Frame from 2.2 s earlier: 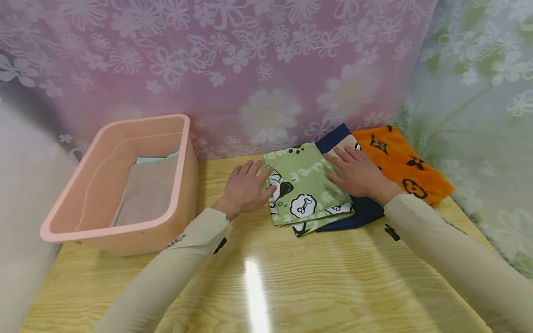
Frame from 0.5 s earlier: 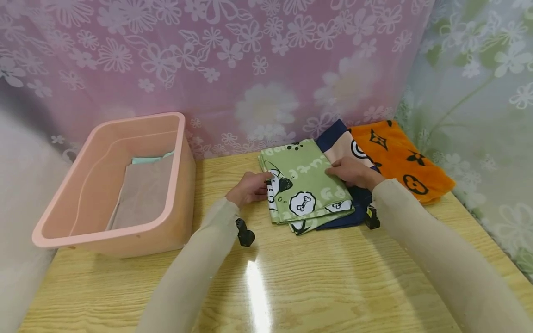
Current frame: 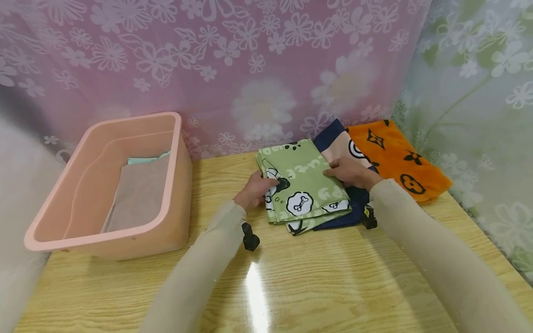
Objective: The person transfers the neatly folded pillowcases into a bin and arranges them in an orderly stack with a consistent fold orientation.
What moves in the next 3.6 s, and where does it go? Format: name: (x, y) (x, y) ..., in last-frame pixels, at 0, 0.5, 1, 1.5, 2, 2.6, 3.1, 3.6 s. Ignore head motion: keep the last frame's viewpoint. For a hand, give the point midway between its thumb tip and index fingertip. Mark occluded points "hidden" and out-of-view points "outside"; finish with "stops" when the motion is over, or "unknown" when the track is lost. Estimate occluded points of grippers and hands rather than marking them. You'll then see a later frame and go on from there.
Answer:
green cartoon-print pillowcase: (302, 182) (303, 182) (302, 174) (300, 173) (298, 172) (290, 164) (273, 164) hidden
left hand: (279, 177) (280, 175) (277, 163) (273, 160) (267, 154) (256, 147) (237, 146) unknown
right hand: (329, 172) (329, 173) (330, 163) (329, 161) (328, 157) (326, 147) (312, 145) unknown

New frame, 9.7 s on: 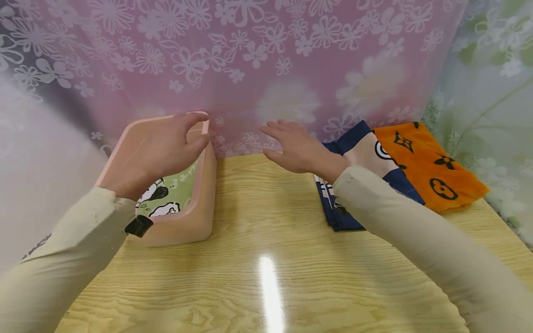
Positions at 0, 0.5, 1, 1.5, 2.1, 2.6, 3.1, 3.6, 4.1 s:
left hand: (215, 124) (253, 137) (281, 158) (288, 172) (296, 182) (308, 182) (312, 181) (313, 179) (317, 180)
right hand: (266, 141) (303, 143) (329, 151) (347, 157) (367, 157) (380, 151) (385, 153) (389, 157) (389, 161)

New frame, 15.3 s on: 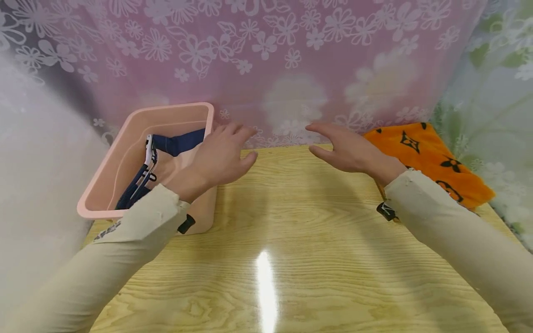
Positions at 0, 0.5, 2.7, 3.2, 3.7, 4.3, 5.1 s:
orange patterned plush pillowcase: (422, 162) (422, 162) hidden hidden (398, 177) (363, 193) (331, 204)
left hand: (262, 142) (289, 158) (332, 183) (322, 184) (312, 184) (302, 185) (289, 186)
right hand: (312, 139) (345, 142) unknown

